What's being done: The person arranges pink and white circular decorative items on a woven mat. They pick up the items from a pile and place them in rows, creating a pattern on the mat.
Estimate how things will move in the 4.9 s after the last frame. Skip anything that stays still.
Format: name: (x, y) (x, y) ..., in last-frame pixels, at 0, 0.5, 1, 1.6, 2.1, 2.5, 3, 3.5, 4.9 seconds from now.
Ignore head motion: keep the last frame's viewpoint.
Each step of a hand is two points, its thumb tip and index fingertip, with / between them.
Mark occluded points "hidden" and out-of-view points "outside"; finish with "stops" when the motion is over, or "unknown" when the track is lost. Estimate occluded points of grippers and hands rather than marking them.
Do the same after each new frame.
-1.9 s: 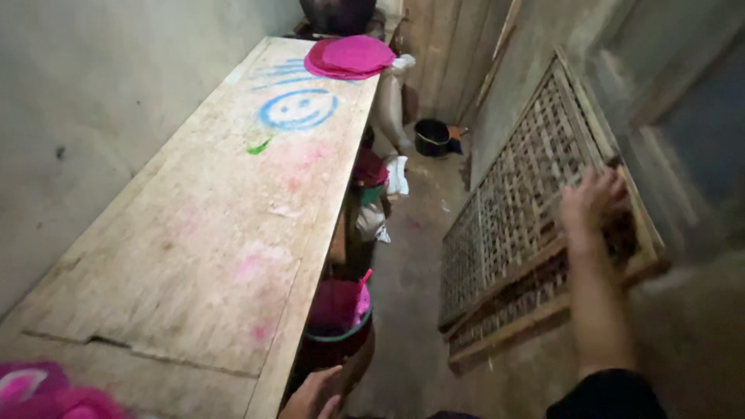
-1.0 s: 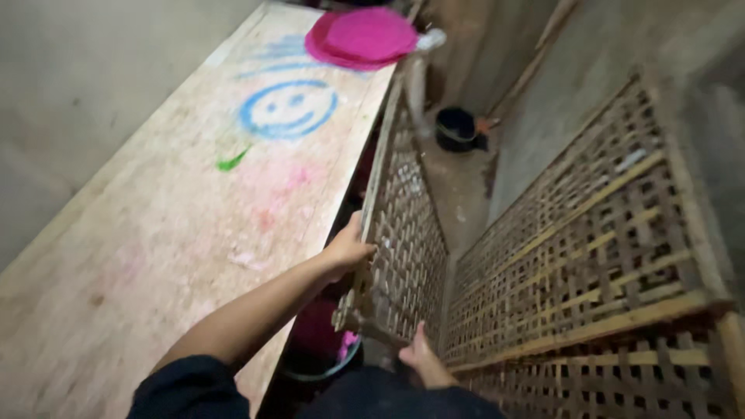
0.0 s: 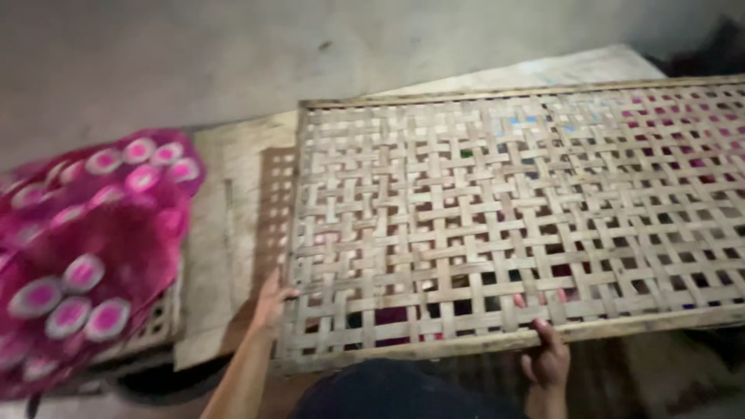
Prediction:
woven bamboo tray: (536, 215) (438, 208) (386, 219) stops
round magenta plastic sheet: (99, 274) (99, 274) (99, 261) (154, 242) (265, 245) stops
white disc with pink center: (83, 274) (83, 274) (83, 274) (129, 257) (257, 236) (263, 240) (279, 191) (247, 158) (232, 155)
white disc with pink center: (36, 297) (36, 297) (36, 297) (96, 280) (226, 242) (226, 242) (229, 243) (218, 226) (257, 152)
white disc with pink center: (69, 317) (69, 317) (69, 317) (138, 295) (205, 286) (250, 280) stops
left hand: (296, 293)/(293, 261) (227, 298)/(227, 287) (191, 284)/(175, 271) (183, 260)/(185, 249) (250, 265)/(250, 257) (224, 251)/(216, 237) (232, 248)/(226, 236) (216, 229)/(211, 218) (229, 281)/(226, 262)
right hand: (543, 331)/(559, 298) (432, 313)/(447, 279) (390, 321)/(392, 295) (334, 330)/(338, 305) (279, 243)/(274, 234) (269, 257)/(263, 246) (283, 187)/(284, 183) (249, 157)/(252, 149) (241, 195)/(243, 183)

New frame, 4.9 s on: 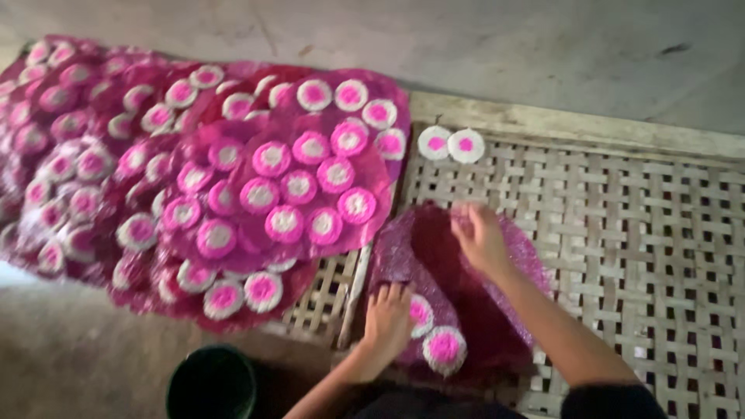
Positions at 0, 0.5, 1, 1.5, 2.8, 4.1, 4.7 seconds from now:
round magenta plastic sheet: (456, 291) (456, 291) (456, 291) (456, 291) (456, 291) (695, 342) (675, 322)
round magenta plastic sheet: (309, 184) (309, 184) (309, 184) (309, 184) (309, 184) (328, 204) (314, 192)
white disc with pink center: (417, 315) (470, 309) (500, 156) stops
white disc with pink center: (445, 348) (445, 348) (445, 348) (451, 355) (536, 155) (533, 165) (533, 165)
pink disc with white center: (271, 157) (271, 157) (271, 157) (271, 157) (271, 157) (271, 157) (277, 171)
pink disc with white center: (260, 194) (260, 194) (260, 194) (260, 194) (260, 194) (260, 194) (263, 209)
left hand: (411, 320)/(410, 293) (459, 347)/(454, 310) (445, 357)/(449, 342) (448, 355)/(445, 328) (440, 335)/(445, 297) (356, 273)/(354, 255) (289, 269)/(283, 253)
right hand: (454, 223)/(461, 207) (481, 298)/(472, 287) (506, 149)/(515, 135) (473, 243)/(478, 238) (538, 150)/(550, 140) (689, 319)/(719, 310) (391, 208)/(403, 200)

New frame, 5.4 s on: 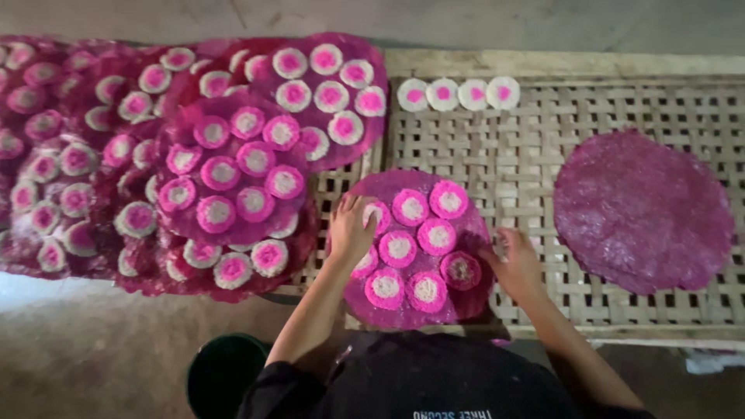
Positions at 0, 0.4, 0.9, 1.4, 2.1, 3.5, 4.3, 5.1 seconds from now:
pink disc with white center: (448, 199) (451, 195) (432, 142) (410, 122) (427, 120) stops
pink disc with white center: (410, 207) (410, 207) (425, 218) (390, 186) (442, 128) (458, 120) stops
pink disc with white center: (375, 216) (375, 216) (375, 216) (375, 216) (375, 216) (388, 210) (507, 130) (515, 119)
pink disc with white center: (398, 248) (398, 248) (398, 248) (398, 248) (398, 248) (398, 248) (399, 256) (415, 151)
left hand: (374, 214)/(372, 197) (405, 212)/(398, 199) (421, 220)/(412, 206) (391, 192)/(383, 181) (431, 241)/(427, 221) (385, 220)/(377, 213) (389, 261)/(378, 246) (337, 238)/(316, 217)
right hand: (480, 255)/(491, 236) (454, 219)/(451, 204) (440, 141)/(439, 132) (415, 134)/(422, 121) (443, 132)/(453, 119) (436, 173)/(431, 174) (506, 135)/(515, 120) (427, 149)/(425, 140)

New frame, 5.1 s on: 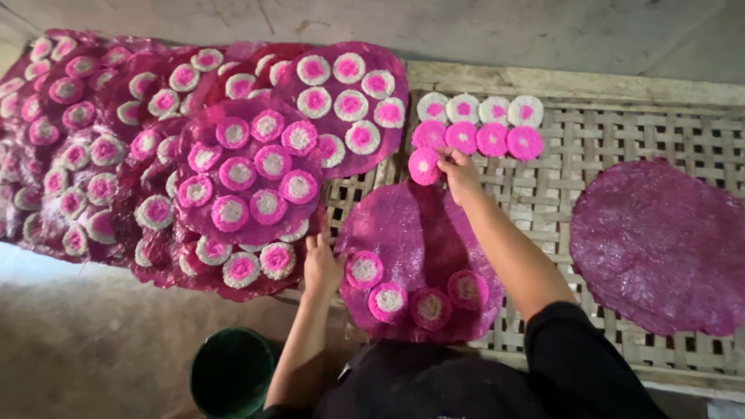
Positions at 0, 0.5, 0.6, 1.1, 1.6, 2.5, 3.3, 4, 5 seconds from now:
round magenta plastic sheet: (419, 262) (418, 263) (395, 251) (340, 213) (341, 213) (341, 213) (341, 213) (341, 213) (350, 216)
pink disc with white center: (425, 165) (418, 166) (445, 174) stops
pink disc with white center: (363, 270) (366, 268) (353, 261) (290, 228) (290, 228) (290, 228) (290, 228) (339, 230) (437, 297)
pink disc with white center: (467, 290) (468, 288) (448, 277) (390, 234) (434, 215) (451, 195) stops
pink disc with white center: (431, 308) (430, 307) (411, 293) (392, 262) (374, 234) (428, 243) (449, 225) stops
pink disc with white center: (388, 301) (389, 301) (372, 289) (314, 257) (314, 257) (314, 257) (397, 275) (436, 259) (448, 257)
left hand: (342, 249)/(322, 227) (341, 247)/(336, 246) (324, 238)/(319, 241) (394, 239)/(372, 222) (384, 244)/(377, 222) (376, 256)/(369, 237) (384, 277)/(378, 260) (343, 248)/(340, 238) (392, 263)/(389, 257)
right hand: (438, 160)/(437, 151) (438, 167)/(448, 152) (451, 177)/(460, 163) (422, 243)/(421, 232) (435, 216)/(429, 212) (432, 240)/(427, 235) (419, 268)/(406, 267) (439, 257)/(439, 245) (437, 280)/(451, 258)

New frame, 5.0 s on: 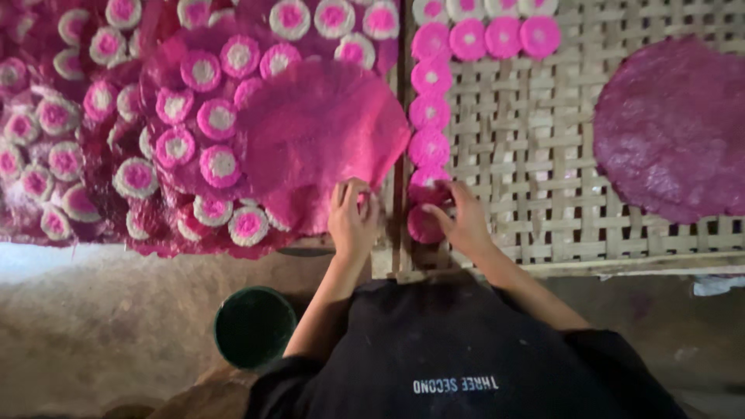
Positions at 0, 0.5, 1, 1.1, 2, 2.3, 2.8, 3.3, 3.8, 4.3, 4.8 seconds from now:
round magenta plastic sheet: (322, 142) (498, 139) (674, 135) stops
round magenta plastic sheet: (207, 107) (207, 107) (224, 118) (222, 122) (295, 143) (292, 134) stops
pink disc with white center: hidden (278, 133) (290, 130) (289, 130) (355, 168) (357, 167) (437, 222) (448, 249) (431, 236) stops
pink disc with white center: hidden (240, 111) (257, 105) (253, 106) (322, 138) (322, 139) (322, 139) (327, 140) (333, 146) (449, 76) (465, 59)
pink disc with white center: (281, 61) (281, 61) (277, 75) (275, 76) (354, 111) (355, 108) (355, 108) (355, 108) (355, 108) (355, 108) (364, 98)
pink disc with white center: (240, 56) (240, 56) (238, 65) (236, 65) (315, 95) (312, 90) stops
pink disc with white center: hidden (246, 160) (258, 154) (253, 156) hidden hidden (323, 179) stops
pink disc with white center: (220, 165) (220, 165) (218, 168) (217, 169) (285, 205) (277, 197) stops
pink disc with white center: (218, 119) (218, 119) (218, 124) (215, 125) (288, 157) (281, 146) stops
pink disc with white center: (200, 70) (200, 70) (200, 78) (198, 79) (274, 103) (270, 92) stops
pink disc with white center: (175, 105) (175, 105) (174, 109) (171, 110) (243, 135) (240, 124) stops
pink disc with white center: (175, 147) (175, 147) (174, 149) (171, 150) (239, 179) (234, 168) stops
left hand: (376, 195)/(372, 188) (294, 196)/(281, 179) (304, 165)/(296, 145) (290, 157)/(289, 147) (344, 166)/(321, 143) (350, 169)/(328, 158) (374, 179)/(362, 161) (319, 147)/(306, 127) (325, 153)/(318, 144) (317, 124)/(302, 95) (359, 130)/(359, 128)

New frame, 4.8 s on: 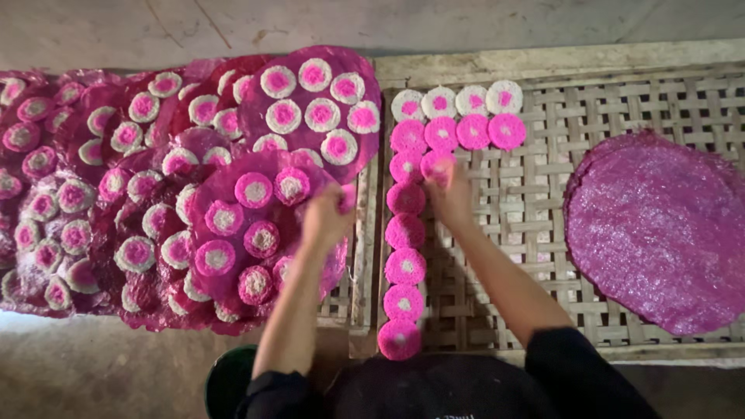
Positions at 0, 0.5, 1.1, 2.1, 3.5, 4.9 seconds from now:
pink disc with white center: (345, 198) (435, 194) (438, 203) stops
pink disc with white center: (291, 185) (291, 185) (310, 182) (454, 231) (444, 225) (444, 225)
pink disc with white center: (256, 284) (256, 284) (256, 284) (256, 284) (337, 283) (439, 283)
pink disc with white center: (262, 239) (262, 239) (262, 239) (262, 239) (262, 239) (416, 266)
left hand: (350, 209)/(351, 206) (325, 191)/(320, 178) (318, 180)/(314, 181) (297, 244)/(284, 230) (342, 295)/(337, 271) (410, 270)/(402, 251)
right hand: (429, 179)/(438, 169) (441, 194)/(443, 181) (398, 217)/(398, 203) (470, 219)/(487, 198) (429, 278)/(422, 269) (441, 249)/(426, 242)

